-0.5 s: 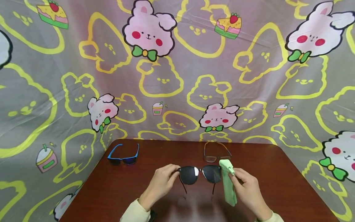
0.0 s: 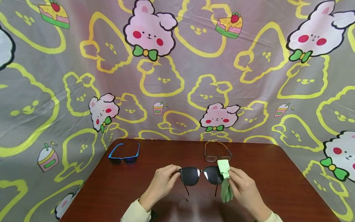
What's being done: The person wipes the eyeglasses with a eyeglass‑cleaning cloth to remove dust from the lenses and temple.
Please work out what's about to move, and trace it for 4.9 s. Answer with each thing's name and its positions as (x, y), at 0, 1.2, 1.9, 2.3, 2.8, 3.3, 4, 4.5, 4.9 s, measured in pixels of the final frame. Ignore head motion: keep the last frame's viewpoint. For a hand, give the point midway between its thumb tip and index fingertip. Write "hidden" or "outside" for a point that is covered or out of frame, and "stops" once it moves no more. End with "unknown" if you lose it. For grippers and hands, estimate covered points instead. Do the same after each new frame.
black sunglasses: (201, 174) (201, 170) (204, 172) (206, 173) (207, 172) stops
light green cleaning cloth: (225, 178) (219, 180) (220, 178) (218, 175) (216, 173) (213, 172) (210, 173) (207, 174) (205, 174)
left hand: (181, 173) (181, 170) (184, 172) (186, 172) (187, 171) (188, 171) (189, 171) stops
right hand: (227, 175) (221, 179) (223, 178) (221, 177) (218, 177) (215, 176) (213, 177) (209, 177) (208, 178)

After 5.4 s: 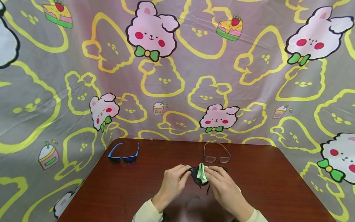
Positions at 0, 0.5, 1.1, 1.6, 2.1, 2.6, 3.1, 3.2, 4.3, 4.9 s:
black sunglasses: (209, 173) (209, 173) (209, 172) (209, 172) (207, 171) (205, 170) (201, 167) (200, 167) (199, 170) (202, 172)
light green cleaning cloth: (202, 174) (200, 175) (198, 177) (197, 182) (198, 184) (199, 186) (209, 181) (213, 179) (227, 185) (220, 183)
left hand: (192, 171) (192, 171) (192, 172) (191, 171) (189, 169) (186, 166) (182, 165) (181, 165) (180, 166) (183, 168)
right hand: (204, 177) (202, 178) (200, 181) (199, 184) (199, 187) (201, 189) (213, 185) (215, 183) (228, 171) (224, 170)

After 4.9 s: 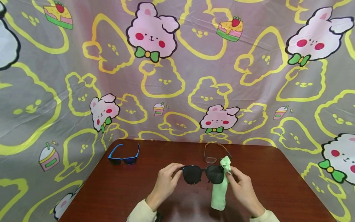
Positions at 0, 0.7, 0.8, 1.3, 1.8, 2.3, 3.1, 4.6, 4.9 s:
left hand: (184, 169) (184, 169) (184, 169) (184, 169) (184, 170) (184, 171) (186, 176) stops
right hand: (225, 171) (225, 173) (226, 173) (226, 174) (226, 174) (225, 175) (223, 175) (225, 178) (224, 180)

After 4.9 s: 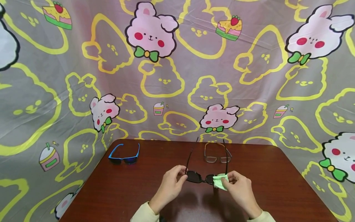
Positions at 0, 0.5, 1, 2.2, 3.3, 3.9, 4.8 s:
black sunglasses: (204, 178) (204, 178) (205, 180) (205, 183) (203, 185) (201, 184) (198, 187)
light green cleaning cloth: (220, 181) (221, 181) (222, 180) (226, 175) (231, 172) (233, 171) (241, 167)
left hand: (187, 174) (188, 176) (189, 178) (189, 180) (188, 181) (189, 182) (185, 180)
right hand: (224, 179) (224, 178) (227, 177) (231, 173) (235, 169) (238, 167) (247, 163)

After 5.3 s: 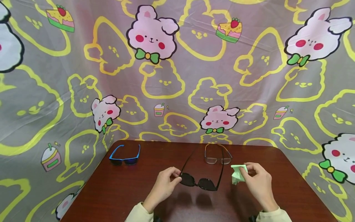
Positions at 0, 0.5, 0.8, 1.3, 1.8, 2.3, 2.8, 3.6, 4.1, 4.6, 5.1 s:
black sunglasses: (197, 182) (198, 182) (198, 180) (198, 177) (196, 173) (199, 172) (202, 171) (204, 170) stops
light green cleaning cloth: (239, 174) (235, 179) (235, 188) (230, 186) (224, 186) (220, 181) (217, 176) (216, 172) (214, 172) stops
left hand: (181, 177) (181, 177) (180, 176) (180, 175) (180, 174) (183, 174) (187, 174) (188, 173) stops
right hand: (243, 169) (238, 174) (233, 175) (228, 176) (223, 177) (219, 175) (219, 175) (215, 175) stops

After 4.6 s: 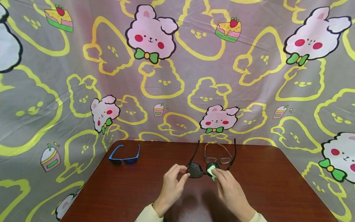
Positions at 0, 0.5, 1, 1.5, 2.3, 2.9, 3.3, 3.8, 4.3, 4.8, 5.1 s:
light green cleaning cloth: (212, 172) (212, 170) (213, 170) (215, 170) (212, 174) (210, 175) (208, 174) (205, 177) stops
right hand: (213, 175) (213, 173) (215, 172) (217, 172) (214, 177) (211, 177) (209, 177) (207, 180) stops

